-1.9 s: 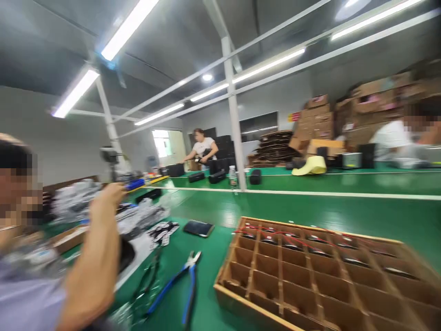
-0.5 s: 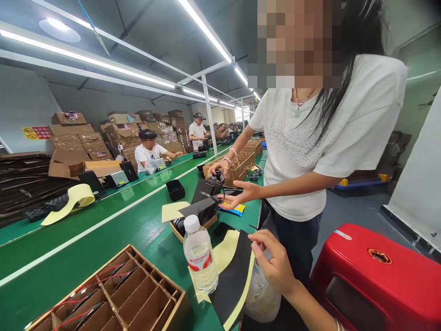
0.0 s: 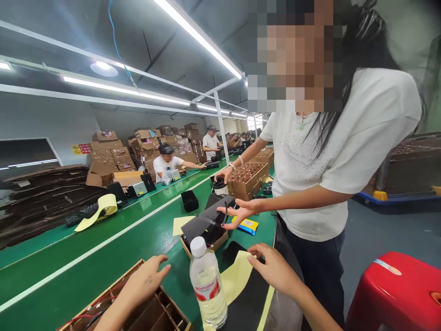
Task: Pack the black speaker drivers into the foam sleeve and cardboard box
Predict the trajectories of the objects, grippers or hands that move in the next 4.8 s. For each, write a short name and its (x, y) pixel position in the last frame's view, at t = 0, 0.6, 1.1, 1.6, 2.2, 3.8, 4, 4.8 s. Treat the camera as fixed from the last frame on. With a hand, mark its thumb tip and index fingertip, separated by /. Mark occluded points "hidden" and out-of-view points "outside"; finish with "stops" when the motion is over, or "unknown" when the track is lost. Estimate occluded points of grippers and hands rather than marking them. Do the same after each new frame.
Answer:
stack of black foam sheets: (209, 219) (213, 202) (210, 182) (201, 195) (212, 209) (223, 202) (222, 202) (219, 204)
black speaker driver: hidden (196, 235) (196, 235) (196, 238) (197, 242) (183, 211) (181, 220) (172, 263)
left hand: (171, 263)/(169, 260) (197, 215)/(197, 211) (206, 208)/(207, 206) (211, 227)/(210, 221) (201, 230)/(198, 225) (182, 212)/(176, 208) unknown
right hand: (249, 255)/(247, 253) (234, 197)/(223, 199) (229, 189)/(227, 196) (212, 199)/(212, 203) (217, 212)/(217, 213) (209, 218)/(208, 212) (209, 216)/(209, 212) (211, 216)/(212, 215)

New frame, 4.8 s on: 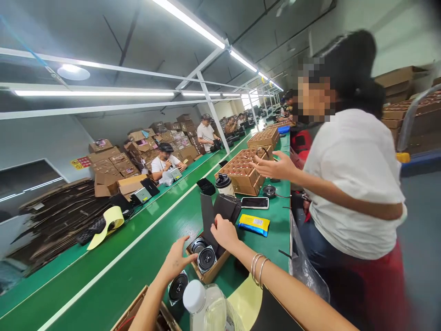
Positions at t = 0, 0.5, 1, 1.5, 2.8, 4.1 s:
small cardboard box: (212, 263) (212, 263) (212, 263) (212, 263) hidden (208, 237)
black speaker driver: (198, 247) (199, 251) (194, 242) (183, 240) (146, 261) (156, 257)
black speaker driver: (207, 259) (207, 259) (207, 259) (197, 251) (163, 267) (172, 266)
left hand: (195, 253)/(191, 238) (203, 252)/(201, 241) (197, 243)/(196, 232) (187, 242)/(183, 233) (151, 262)/(144, 253) (161, 256)/(156, 248)

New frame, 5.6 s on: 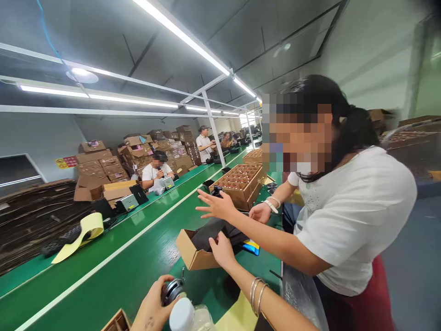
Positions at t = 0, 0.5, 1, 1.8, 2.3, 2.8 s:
stack of black foam sheets: (215, 234) (207, 241) (207, 247) (201, 241) (201, 249) (202, 246)
small cardboard box: (200, 251) (192, 269) (191, 278) (199, 286) stops
black speaker driver: (170, 291) (150, 312) (153, 315) (141, 320) (141, 320) hidden
black speaker driver: hidden (160, 296) (160, 298) (151, 302) stops
left hand: (178, 293)/(173, 280) (150, 317)/(154, 298) (154, 330)/(159, 297) (195, 248)/(192, 239) (197, 242)/(197, 239) (198, 239)/(197, 235)
right hand: (212, 238)/(212, 237) (204, 247)/(207, 247) (204, 222)/(205, 223) (200, 231)/(208, 219) unknown

